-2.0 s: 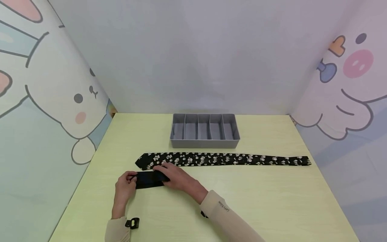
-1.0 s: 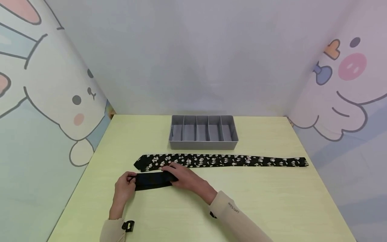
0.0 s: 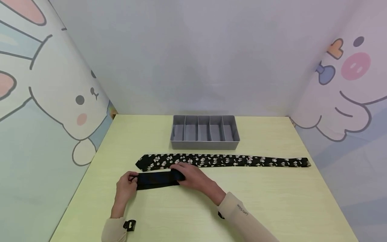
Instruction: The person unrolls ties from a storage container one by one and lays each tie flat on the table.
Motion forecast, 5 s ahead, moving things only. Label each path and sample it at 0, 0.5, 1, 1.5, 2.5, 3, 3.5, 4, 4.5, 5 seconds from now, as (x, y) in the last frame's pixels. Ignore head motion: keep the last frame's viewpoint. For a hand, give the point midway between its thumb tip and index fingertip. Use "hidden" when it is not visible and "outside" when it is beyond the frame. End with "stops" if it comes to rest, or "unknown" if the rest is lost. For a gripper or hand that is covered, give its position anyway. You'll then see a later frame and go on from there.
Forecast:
dark navy striped tie: (158, 179) (162, 179) (165, 178) (168, 178) (170, 178) (172, 177) (175, 177) (178, 177) (180, 177) (182, 176)
right hand: (173, 176) (180, 176) (185, 176) (190, 176) (196, 176) (199, 176) (204, 176) (211, 176) (217, 176) (221, 176)

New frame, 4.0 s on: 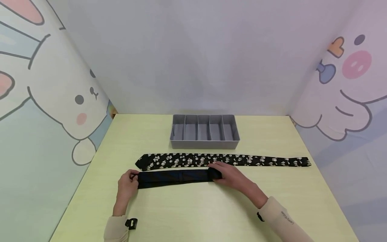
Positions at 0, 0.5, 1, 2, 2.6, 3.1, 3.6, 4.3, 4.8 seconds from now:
dark navy striped tie: (177, 177) (180, 177) (182, 176) (186, 176) (189, 176) (190, 176) (193, 176) (196, 175) (198, 175)
right hand: (211, 175) (217, 175) (220, 176) (229, 178) (234, 179) (239, 179) (244, 179) (250, 178) (254, 178)

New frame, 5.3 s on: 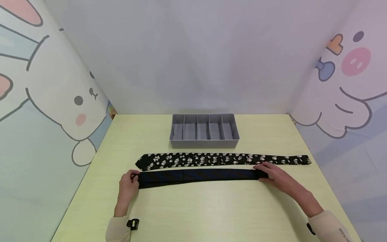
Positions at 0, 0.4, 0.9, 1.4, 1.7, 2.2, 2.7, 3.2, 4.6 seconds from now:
dark navy striped tie: (200, 175) (202, 175) (204, 175) (206, 175) (207, 175) (209, 175) (210, 174) (212, 175) (215, 175)
right hand: (259, 176) (263, 175) (266, 176) (270, 177) (272, 178) (279, 178) (281, 178) (283, 179) (289, 179)

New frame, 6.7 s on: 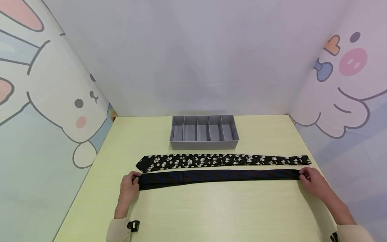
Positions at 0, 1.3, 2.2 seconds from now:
left hand: (135, 180) (135, 178) (137, 164)
right hand: (305, 177) (306, 173) (307, 160)

